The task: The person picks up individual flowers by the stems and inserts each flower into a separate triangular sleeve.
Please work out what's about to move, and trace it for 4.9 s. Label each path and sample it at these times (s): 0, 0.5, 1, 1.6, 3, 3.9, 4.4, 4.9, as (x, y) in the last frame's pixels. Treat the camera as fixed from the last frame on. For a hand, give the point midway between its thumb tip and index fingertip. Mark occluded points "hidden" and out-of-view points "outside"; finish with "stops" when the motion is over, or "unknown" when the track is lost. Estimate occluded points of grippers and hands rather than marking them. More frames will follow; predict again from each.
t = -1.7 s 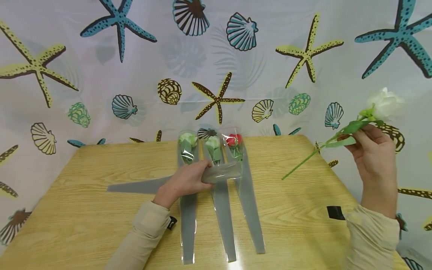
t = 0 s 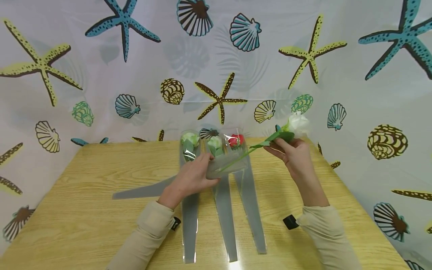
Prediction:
white rose with green stem: (274, 137) (268, 141) (267, 143) (255, 149) (241, 150) (232, 154) stops
gray triangular plastic flower sleeve: (196, 175) (179, 182) stops
left hand: (218, 169) (216, 167) (217, 166) (218, 165) (215, 161) (218, 164) (215, 161) (216, 160)
right hand: (273, 137) (268, 141) (265, 143) (254, 148) (255, 145) (254, 142) (250, 145) (254, 137)

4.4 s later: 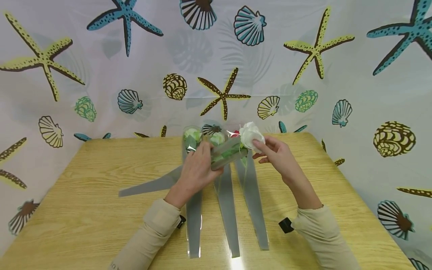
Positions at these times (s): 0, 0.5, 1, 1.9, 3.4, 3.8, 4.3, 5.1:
white rose with green stem: (232, 151) (233, 152) (232, 153) (227, 157) (225, 166) (224, 167) (221, 165) (220, 165)
left hand: (218, 157) (219, 157) (219, 156) (218, 157) (226, 163) stops
right hand: (253, 141) (258, 134) (252, 140) (244, 146) (241, 162) (238, 164) (247, 155) (242, 156)

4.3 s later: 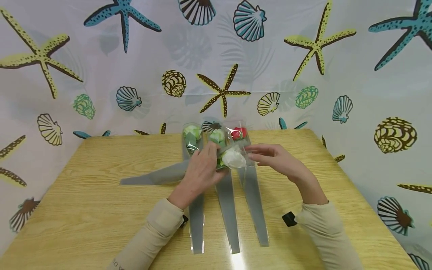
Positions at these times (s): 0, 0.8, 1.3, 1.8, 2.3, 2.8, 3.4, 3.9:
white rose with green stem: (221, 162) (220, 163) (219, 161) (218, 159) (219, 156) (209, 144) (163, 144) hidden
gray triangular plastic flower sleeve: (184, 171) (184, 171) (182, 171) (180, 171) (193, 170) (188, 163) (164, 179) hidden
left hand: (224, 158) (224, 159) (223, 156) (224, 154) (218, 154) (204, 146) (166, 143) unknown
right hand: (247, 152) (242, 154) (244, 149) (231, 149) (238, 145) (240, 142) (243, 143) unknown

